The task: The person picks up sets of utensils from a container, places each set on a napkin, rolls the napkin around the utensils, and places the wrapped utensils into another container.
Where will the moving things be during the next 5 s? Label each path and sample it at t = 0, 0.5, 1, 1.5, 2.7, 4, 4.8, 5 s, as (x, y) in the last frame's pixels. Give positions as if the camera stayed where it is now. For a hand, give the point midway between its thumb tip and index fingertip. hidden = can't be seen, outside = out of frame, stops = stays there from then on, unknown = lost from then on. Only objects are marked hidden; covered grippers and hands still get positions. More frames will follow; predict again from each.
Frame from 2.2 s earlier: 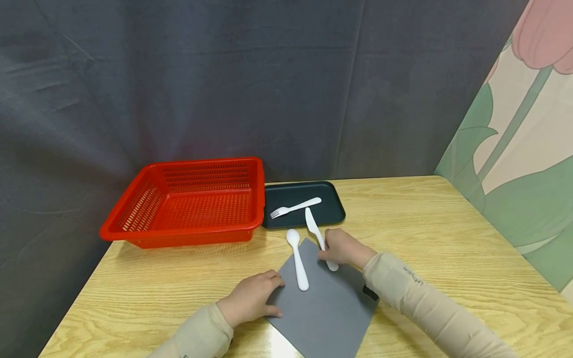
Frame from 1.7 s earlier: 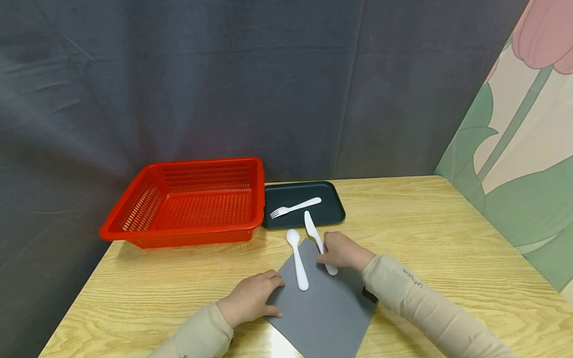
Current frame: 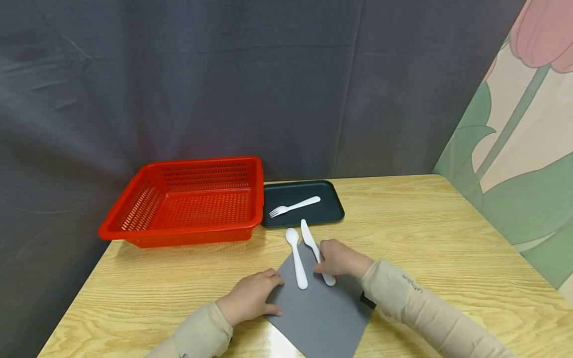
right hand: (326, 267) (327, 272) (326, 274) (324, 273) (317, 262) stops

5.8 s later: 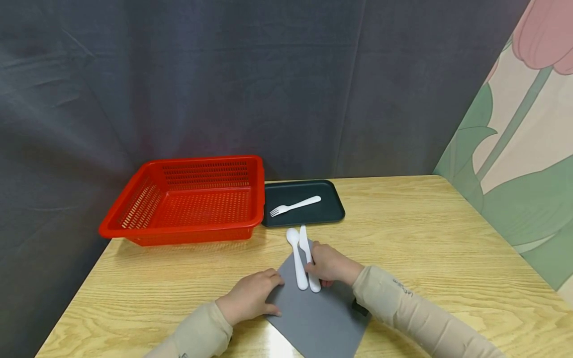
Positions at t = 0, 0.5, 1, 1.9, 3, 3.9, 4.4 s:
right hand: (316, 261) (317, 259) (318, 258) (321, 255) (321, 237) (326, 228) (326, 222)

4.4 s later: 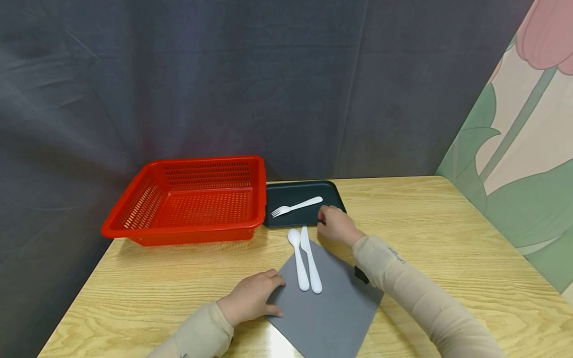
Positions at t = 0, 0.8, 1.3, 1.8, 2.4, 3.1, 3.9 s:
right hand: (327, 223) (325, 217) (321, 213) (321, 212) (317, 209) (314, 205) (312, 206)

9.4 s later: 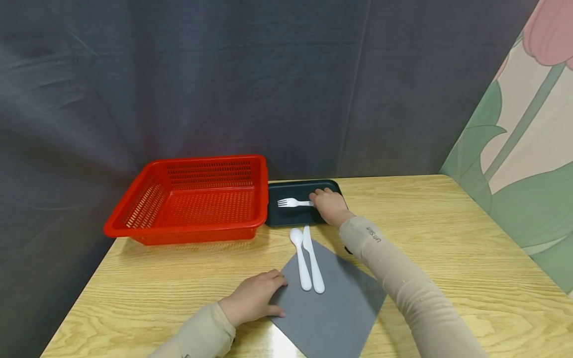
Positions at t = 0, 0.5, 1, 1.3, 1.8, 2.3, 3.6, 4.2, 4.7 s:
right hand: (322, 204) (323, 203) (323, 203) (323, 204) (322, 205) (323, 205) (325, 210) (327, 212) (328, 214)

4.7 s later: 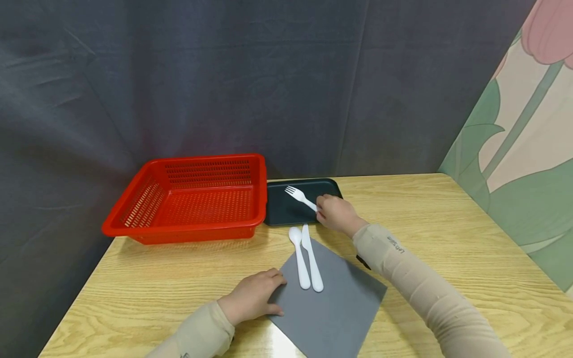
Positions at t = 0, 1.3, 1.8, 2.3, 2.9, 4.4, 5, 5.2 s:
white plastic fork: (311, 204) (313, 206) (315, 208) (316, 210) (315, 212) (318, 224) (320, 228) (320, 230)
right hand: (327, 213) (328, 217) (328, 219) (327, 221) (326, 224) (327, 233) (326, 237) (326, 239)

